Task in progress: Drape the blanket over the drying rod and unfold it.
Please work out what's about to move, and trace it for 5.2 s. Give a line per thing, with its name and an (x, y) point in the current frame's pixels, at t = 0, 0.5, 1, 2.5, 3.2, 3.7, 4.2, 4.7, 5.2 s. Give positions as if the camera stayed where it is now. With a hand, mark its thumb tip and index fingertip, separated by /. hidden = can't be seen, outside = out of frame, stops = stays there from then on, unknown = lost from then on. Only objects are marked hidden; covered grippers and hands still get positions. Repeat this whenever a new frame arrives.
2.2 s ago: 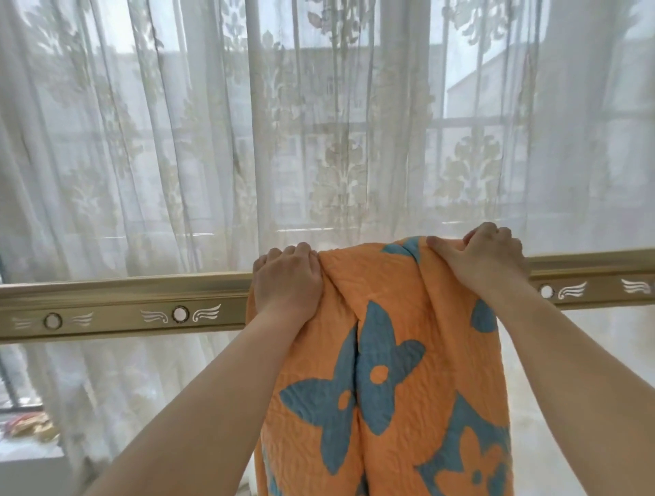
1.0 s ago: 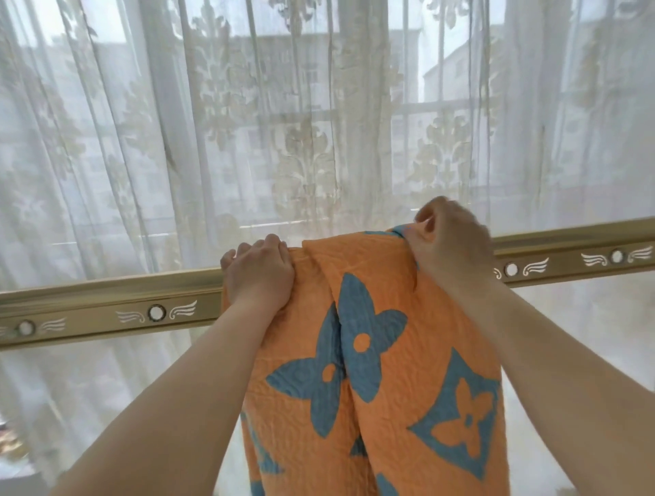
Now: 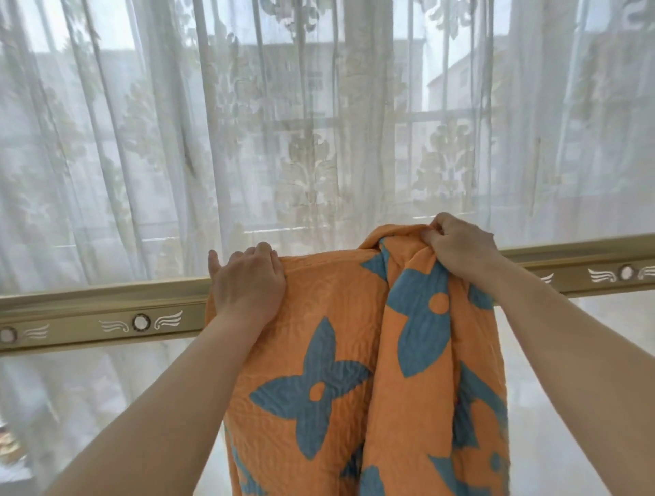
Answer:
orange and pink patterned blanket: (363, 363) (371, 349) (393, 341) (450, 330) (477, 336) (479, 332) (461, 337) (407, 353) (371, 360)
left hand: (269, 249)/(265, 263) (354, 247)/(342, 261) (343, 241)/(333, 257) (410, 226)/(398, 253) (422, 250)/(415, 258) (452, 264)/(438, 278) (356, 210)/(353, 221) (285, 235)/(277, 238) (280, 228)/(274, 241)
right hand: (424, 224)/(425, 234) (414, 221)/(416, 228) (506, 220)/(510, 226) (593, 220)/(574, 207) (450, 235)/(433, 235) (455, 236)/(440, 236) (455, 237)/(452, 248) (387, 244)/(382, 252) (346, 258)/(351, 265)

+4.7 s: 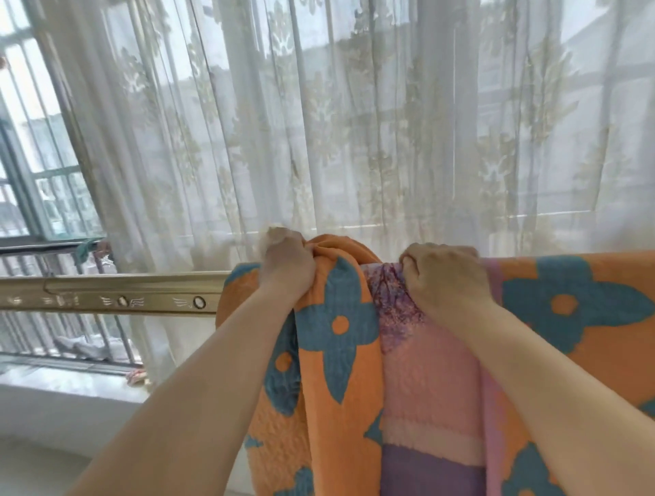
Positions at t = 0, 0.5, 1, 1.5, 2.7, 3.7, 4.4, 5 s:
orange and pink patterned blanket: (425, 378) (379, 378) (351, 377) (334, 381) (276, 353) (214, 362) (338, 355) (442, 338)
left hand: (307, 239)/(304, 242) (299, 233)/(295, 245) (228, 247)/(227, 262) (237, 241)/(241, 255) (137, 257)/(142, 266) (150, 261)/(160, 248) (373, 256)/(374, 253) (469, 257)/(466, 258)
right hand: (411, 254)/(410, 261) (365, 266)/(373, 273) (361, 265)/(366, 268) (300, 269)/(302, 271) (268, 259)/(275, 270) (219, 266)/(222, 265) (494, 273)/(496, 253) (579, 240)/(580, 229)

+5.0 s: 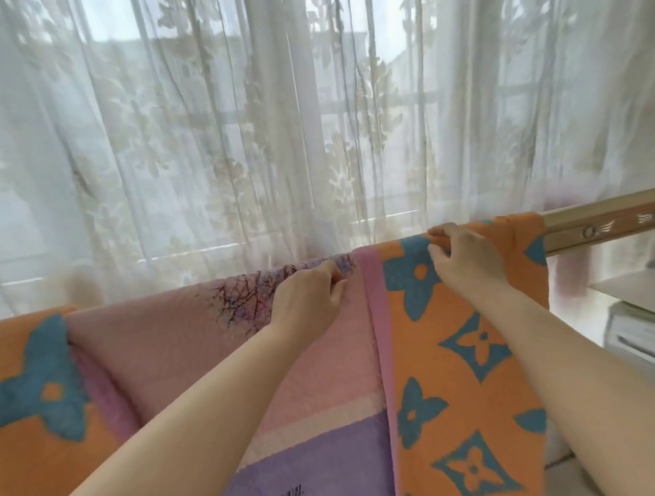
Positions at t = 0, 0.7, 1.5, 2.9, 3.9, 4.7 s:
orange and pink patterned blanket: (327, 378) (353, 331) (476, 338) (507, 302) (540, 287) (549, 280)
left hand: (341, 277)/(338, 277) (330, 235)/(326, 260) (487, 224)/(486, 232) (507, 201)/(471, 234) (535, 184)/(490, 226) (573, 194)/(547, 221)
right hand: (432, 244)/(429, 232) (400, 226)/(395, 226) (526, 201)/(524, 203) (629, 179)/(622, 197) (630, 174)/(623, 192) (638, 183)/(628, 185)

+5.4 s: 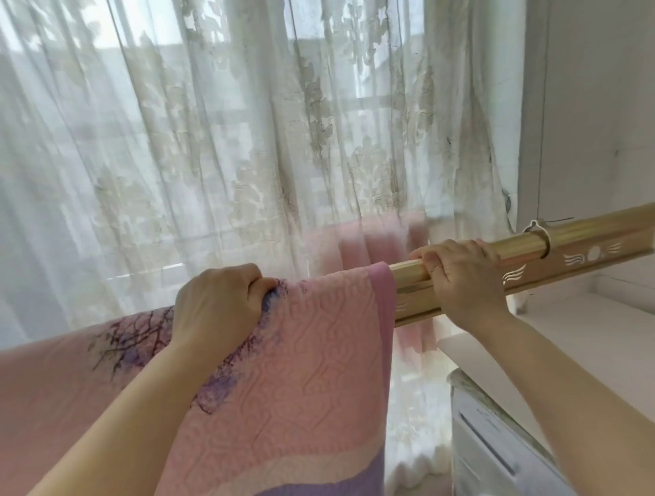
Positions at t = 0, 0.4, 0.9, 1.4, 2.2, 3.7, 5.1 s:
orange and pink patterned blanket: (246, 399) (334, 391) (340, 363) (333, 360) (390, 362) outside outside
left hand: (269, 269)/(256, 296) (375, 246)/(361, 272) (348, 248)/(339, 278) (354, 246)/(343, 272) (441, 235)/(423, 264) outside outside
right hand: (428, 250)/(411, 257) (449, 247)/(428, 240) (596, 241)/(577, 211) (547, 246)/(518, 228) (528, 241)/(511, 207) outside outside

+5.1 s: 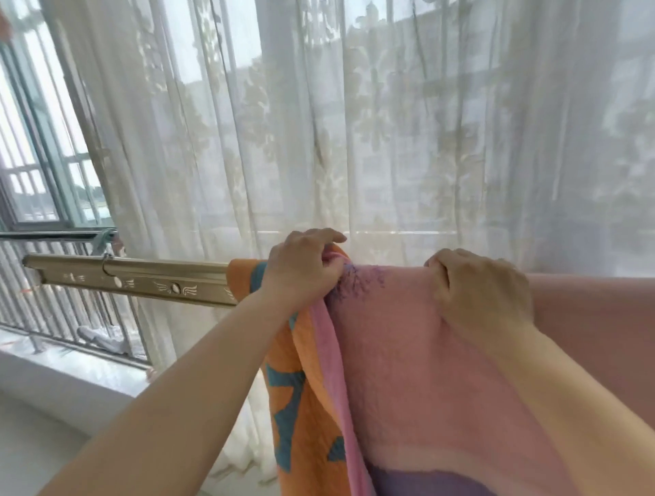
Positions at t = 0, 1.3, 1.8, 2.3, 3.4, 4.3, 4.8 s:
orange and pink patterned blanket: (430, 384) (337, 378) (311, 377) (265, 364) (158, 371) (192, 345) (188, 347)
left hand: (337, 256)/(347, 237) (207, 247)/(212, 254) (207, 252)/(205, 249) (188, 261)/(202, 276) (137, 273)/(144, 286) (129, 245)/(133, 244) (147, 251)/(136, 260)
right hand: (439, 254)/(433, 263) (316, 276)/(337, 298) (295, 282)/(299, 291) (292, 267)/(302, 286) (136, 273)/(161, 294) (144, 258)/(164, 267) (192, 242)/(212, 251)

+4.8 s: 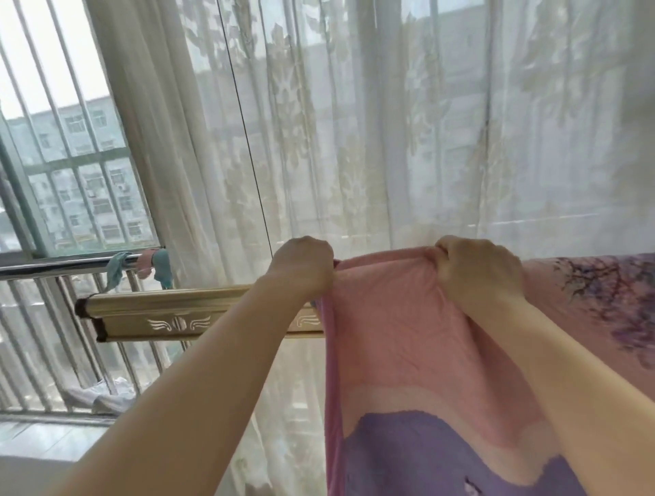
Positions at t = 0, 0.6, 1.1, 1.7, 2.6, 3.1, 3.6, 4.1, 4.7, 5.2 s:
orange and pink patterned blanket: (471, 378) (508, 378) (458, 399) (551, 445) (492, 474) (410, 457) (377, 440) (374, 475) (370, 490) (335, 482)
left hand: (323, 261)/(318, 273) (353, 248)/(364, 228) (368, 282)/(360, 248) (487, 295)/(454, 275) (393, 347)/(402, 311) (260, 377)/(263, 366) (287, 399)/(294, 392) (275, 365)/(281, 358) (257, 406)/(252, 409) (261, 409)/(256, 413)
right hand: (428, 238)/(433, 249) (480, 230)/(481, 244) (439, 248)/(452, 258) (506, 270)/(504, 257) (484, 373)/(482, 338) (284, 363)/(305, 352) (260, 370)/(281, 366) (276, 438)/(290, 444) (271, 479)/(293, 470) (251, 377)/(266, 379)

